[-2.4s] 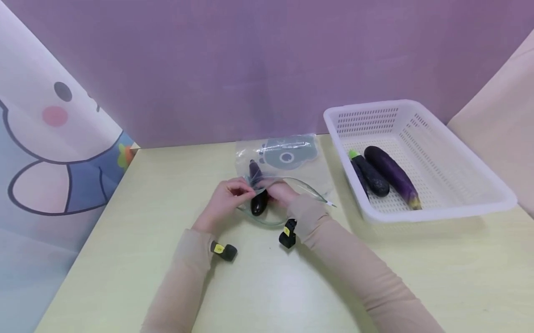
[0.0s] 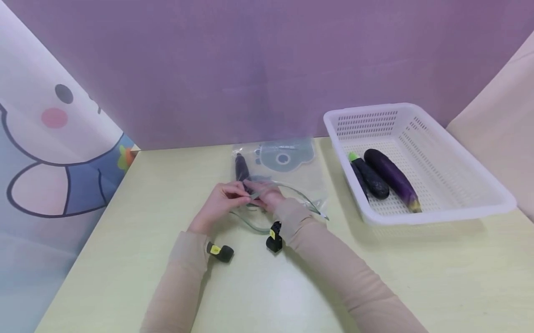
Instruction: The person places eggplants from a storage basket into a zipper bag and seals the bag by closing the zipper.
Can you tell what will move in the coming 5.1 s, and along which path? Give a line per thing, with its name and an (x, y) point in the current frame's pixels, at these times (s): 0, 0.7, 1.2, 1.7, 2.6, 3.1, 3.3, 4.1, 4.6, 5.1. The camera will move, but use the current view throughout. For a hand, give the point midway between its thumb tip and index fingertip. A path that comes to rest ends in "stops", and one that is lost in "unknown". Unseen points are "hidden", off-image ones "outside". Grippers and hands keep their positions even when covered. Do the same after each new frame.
right hand: (242, 183) (242, 185) (243, 185) (247, 192) (255, 203) (258, 213) (260, 213) (261, 216) (264, 217) (270, 214)

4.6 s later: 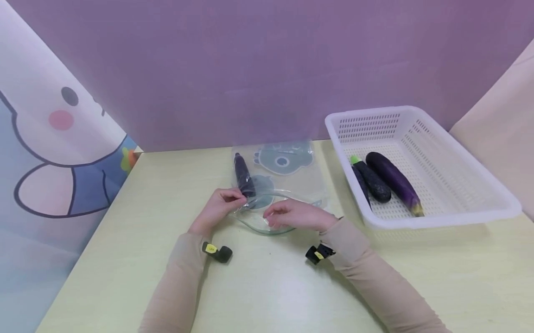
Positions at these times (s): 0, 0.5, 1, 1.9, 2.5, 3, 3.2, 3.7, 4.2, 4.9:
right hand: (264, 219) (271, 216) (276, 213) (297, 193) (311, 180) (330, 165) (341, 157) (362, 149) (381, 147) (393, 142)

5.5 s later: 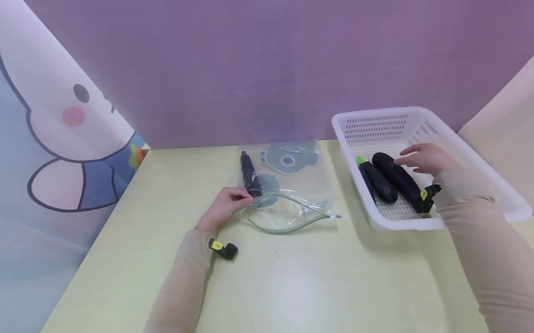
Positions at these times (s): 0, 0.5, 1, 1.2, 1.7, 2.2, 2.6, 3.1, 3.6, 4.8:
large purple eggplant with pale stem: (402, 181) (402, 181) (402, 181) (402, 181) (403, 181) (403, 181) (404, 179) (404, 178) (404, 177) (400, 161)
right hand: (397, 158) (397, 165) (396, 170) (396, 171) (395, 173) (394, 175) (395, 173) (395, 173) (396, 170) (396, 149)

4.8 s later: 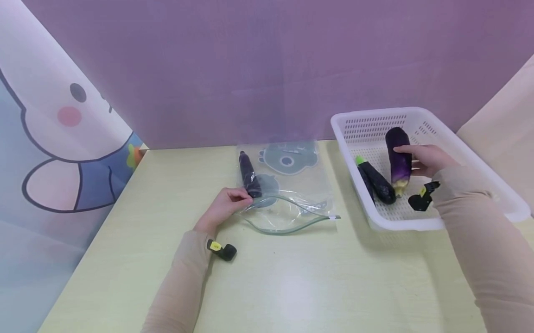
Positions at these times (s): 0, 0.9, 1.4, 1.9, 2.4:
large purple eggplant with pale stem: (400, 161) (398, 151) (398, 147) (397, 146) (391, 142)
right hand: (394, 149) (394, 140) (395, 137) (394, 137) (389, 132)

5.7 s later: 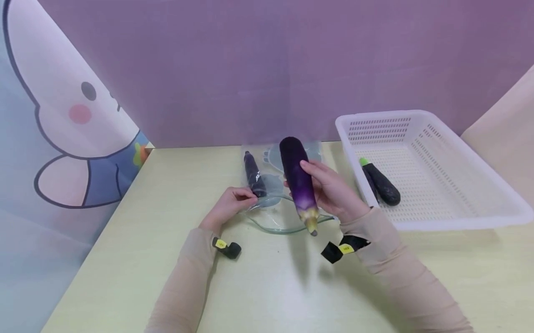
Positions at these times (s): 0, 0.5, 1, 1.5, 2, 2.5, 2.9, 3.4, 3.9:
large purple eggplant with pale stem: (300, 182) (295, 194) (296, 202) (293, 219) (290, 231) (287, 229) (287, 227) (282, 213) (278, 206)
right hand: (295, 163) (290, 177) (288, 185) (282, 200) (274, 214) (277, 215) (277, 215) (278, 206) (276, 201)

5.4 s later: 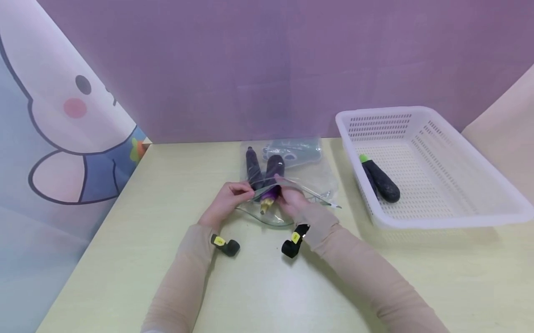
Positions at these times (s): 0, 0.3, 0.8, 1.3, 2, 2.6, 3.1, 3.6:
large purple eggplant with pale stem: (271, 181) (270, 177) (270, 173) (268, 173) (265, 173) (263, 170) stops

